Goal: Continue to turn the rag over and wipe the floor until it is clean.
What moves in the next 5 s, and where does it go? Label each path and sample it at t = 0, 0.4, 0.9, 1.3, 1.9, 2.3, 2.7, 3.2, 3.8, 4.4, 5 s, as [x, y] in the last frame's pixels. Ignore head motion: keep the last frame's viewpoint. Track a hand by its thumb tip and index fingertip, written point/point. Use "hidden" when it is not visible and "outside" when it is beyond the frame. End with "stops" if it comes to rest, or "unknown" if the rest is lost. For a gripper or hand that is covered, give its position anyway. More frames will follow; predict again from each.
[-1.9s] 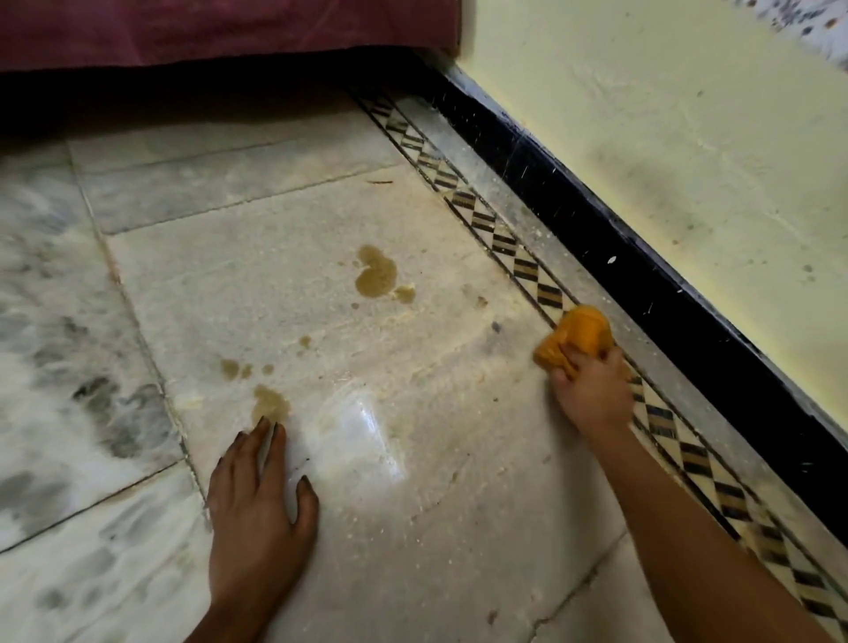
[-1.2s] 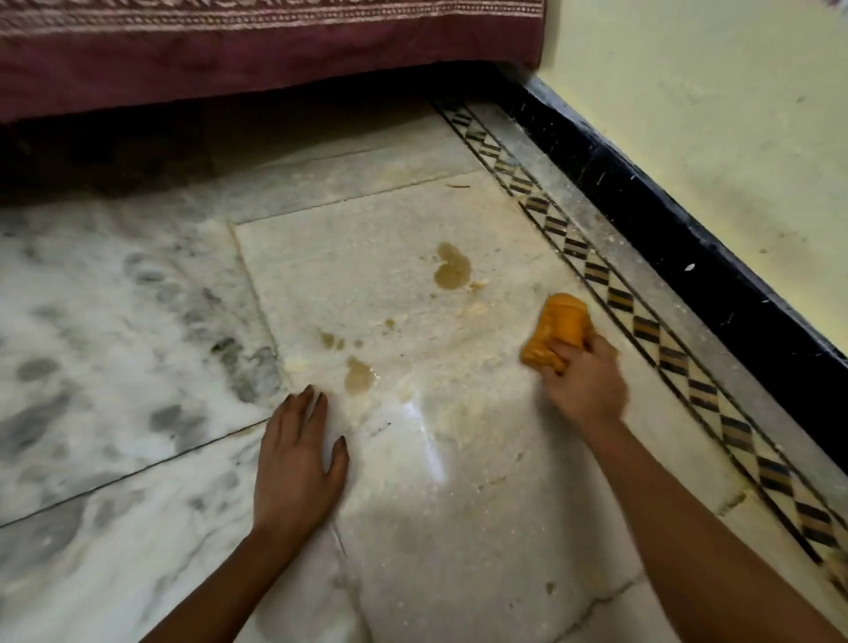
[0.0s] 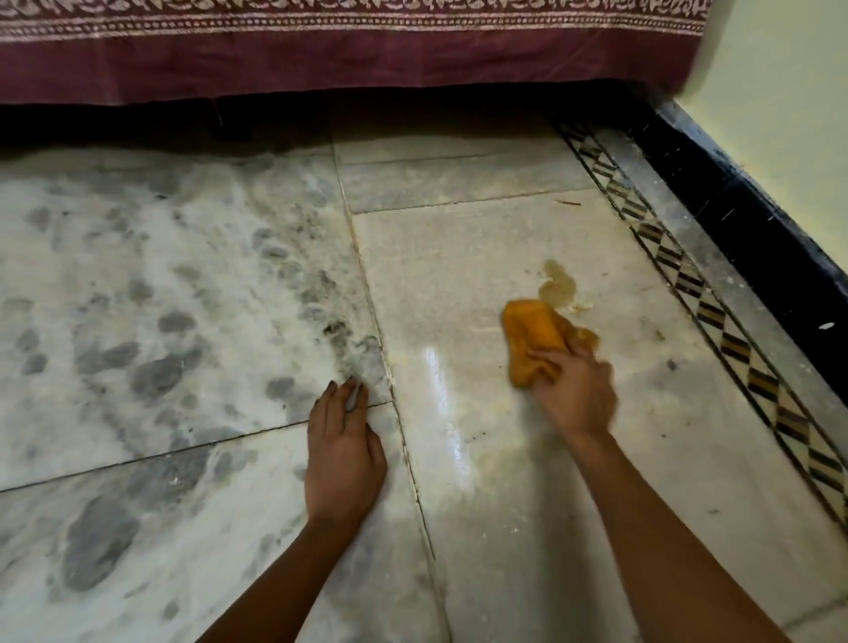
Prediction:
orange patterned rag: [538, 339] [497, 451] [417, 412] [510, 349] [554, 394] [642, 488] [643, 401] [689, 426] [645, 342] [645, 319] [648, 282]
left hand: [361, 423]/[358, 390] [360, 421]/[347, 382] [360, 422]/[343, 373] [377, 431]/[380, 397] [445, 446]/[444, 421] [475, 371]/[478, 338] [526, 344]/[518, 310] [518, 347]/[515, 316] [502, 378]/[497, 340] [494, 335]/[491, 299] [462, 306]/[463, 273]
right hand: [531, 365]/[526, 340] [508, 504]/[482, 472] [434, 461]/[411, 434] [499, 381]/[499, 356] [537, 423]/[544, 397] [668, 496]/[653, 456] [664, 397]/[676, 349] [683, 468]/[683, 448] [633, 350]/[649, 335] [631, 324]/[655, 311] [627, 301]/[649, 281]

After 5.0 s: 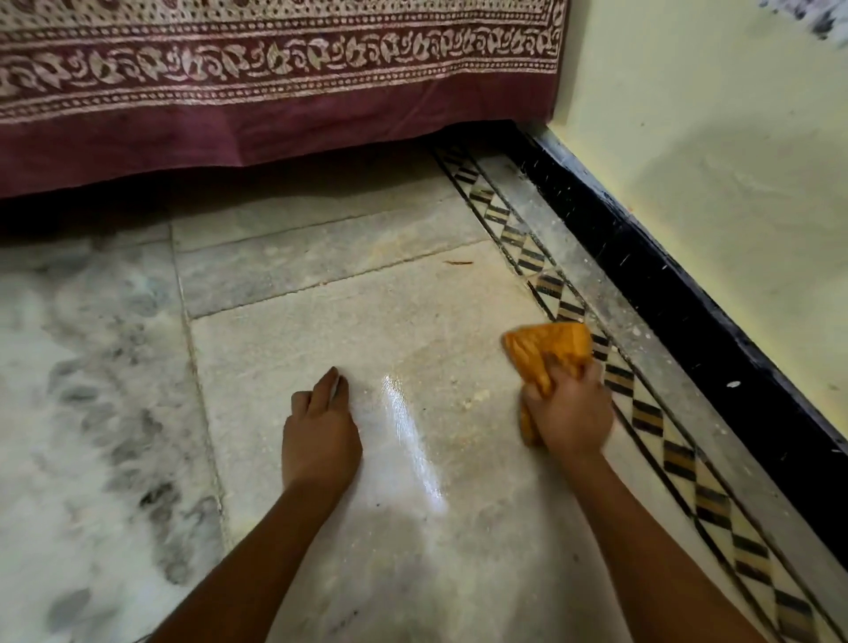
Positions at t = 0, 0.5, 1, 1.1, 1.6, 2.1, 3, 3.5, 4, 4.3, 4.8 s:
orange patterned rag: [547, 355] [548, 390] [568, 459] [613, 409] [565, 471] [430, 357] [487, 370] [368, 318] [332, 278] [404, 389] [229, 401]
left hand: [334, 422]/[335, 377] [337, 441]/[332, 414] [386, 450]/[387, 428] [389, 456]/[389, 437] [392, 467]/[368, 422] [320, 375]/[341, 321] [312, 355]/[304, 342] [284, 353]/[270, 327] [243, 346]/[240, 316] [186, 388]/[184, 358] [159, 415]/[158, 375]
right hand: [527, 381]/[549, 352] [540, 424]/[555, 388] [556, 514]/[568, 459] [599, 445]/[621, 415] [559, 540]/[562, 481] [423, 393]/[424, 358] [491, 413]/[495, 373] [368, 358]/[372, 329] [329, 313]/[345, 297] [407, 433]/[418, 399] [230, 462]/[230, 414]

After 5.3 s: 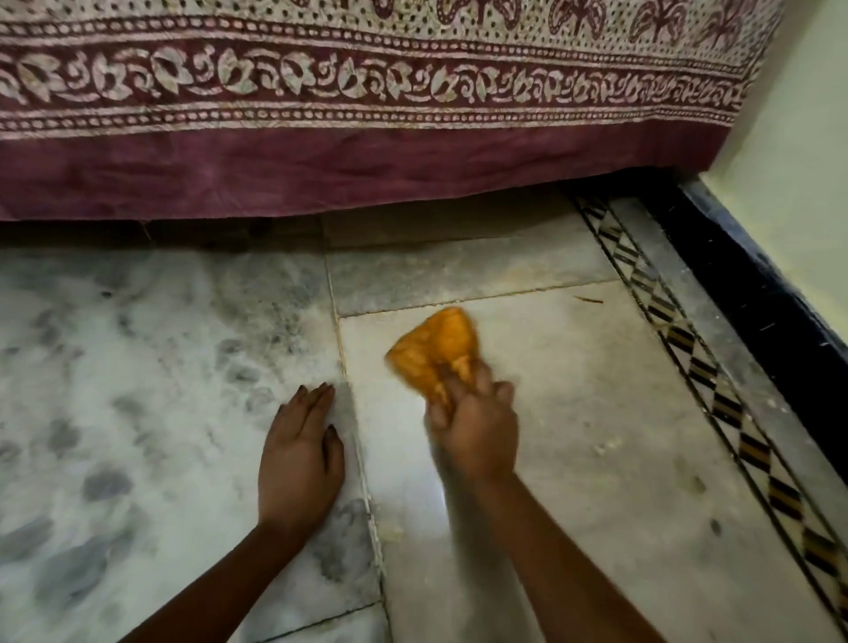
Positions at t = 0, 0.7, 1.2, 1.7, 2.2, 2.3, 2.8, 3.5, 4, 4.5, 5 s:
orange patterned rag: [435, 353] [501, 414] [609, 350] [680, 352] [662, 401] [666, 345] [617, 449] [585, 490] [429, 347] [562, 347] [439, 474]
left hand: [332, 425]/[327, 393] [435, 406]/[433, 370] [493, 392]/[497, 363] [484, 370]/[483, 347] [474, 373]/[477, 343] [474, 370]/[475, 342] [463, 379]/[459, 343] [389, 405]/[386, 383] [372, 400]/[363, 374] [380, 404]/[369, 374] [424, 425]/[399, 390]
right hand: [434, 396]/[442, 364] [502, 471]/[508, 427] [596, 382]/[618, 357] [662, 374]/[690, 353] [654, 440]/[672, 403] [656, 368]/[678, 348] [609, 500]/[624, 458] [598, 550]/[593, 490] [424, 402]/[434, 367] [547, 381]/[565, 359] [517, 454]/[519, 420]

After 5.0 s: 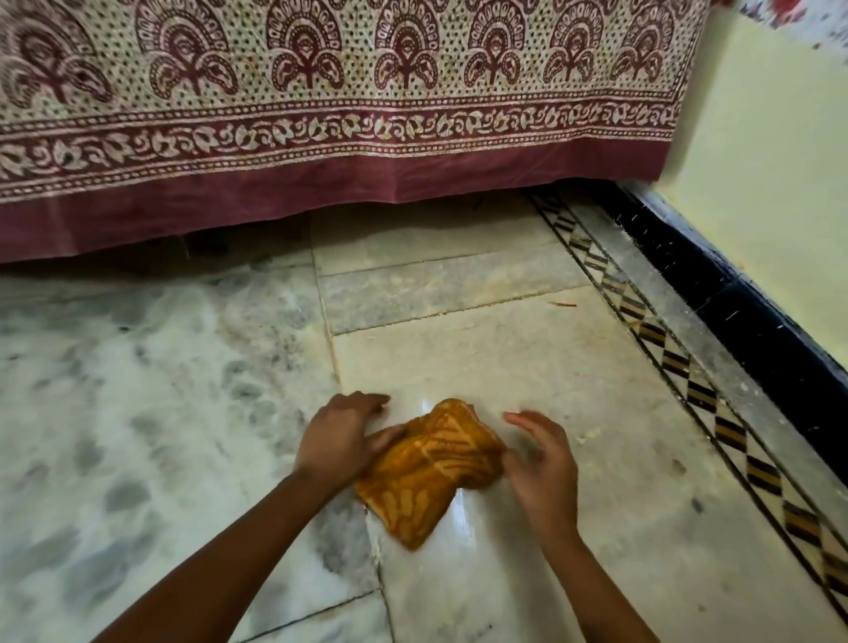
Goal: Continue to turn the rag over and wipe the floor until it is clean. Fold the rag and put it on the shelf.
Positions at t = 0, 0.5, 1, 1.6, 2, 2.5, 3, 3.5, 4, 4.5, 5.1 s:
orange patterned rag: [427, 467] [446, 445] [476, 324] [531, 182] hidden hidden hidden hidden hidden hidden hidden
left hand: [408, 420]/[388, 395] [468, 473]/[426, 413] [411, 349]/[405, 318] [488, 187]/[440, 174] unknown
right hand: [498, 444]/[496, 411] [454, 408]/[455, 411] [507, 314]/[502, 307] [600, 132]/[592, 157] unknown

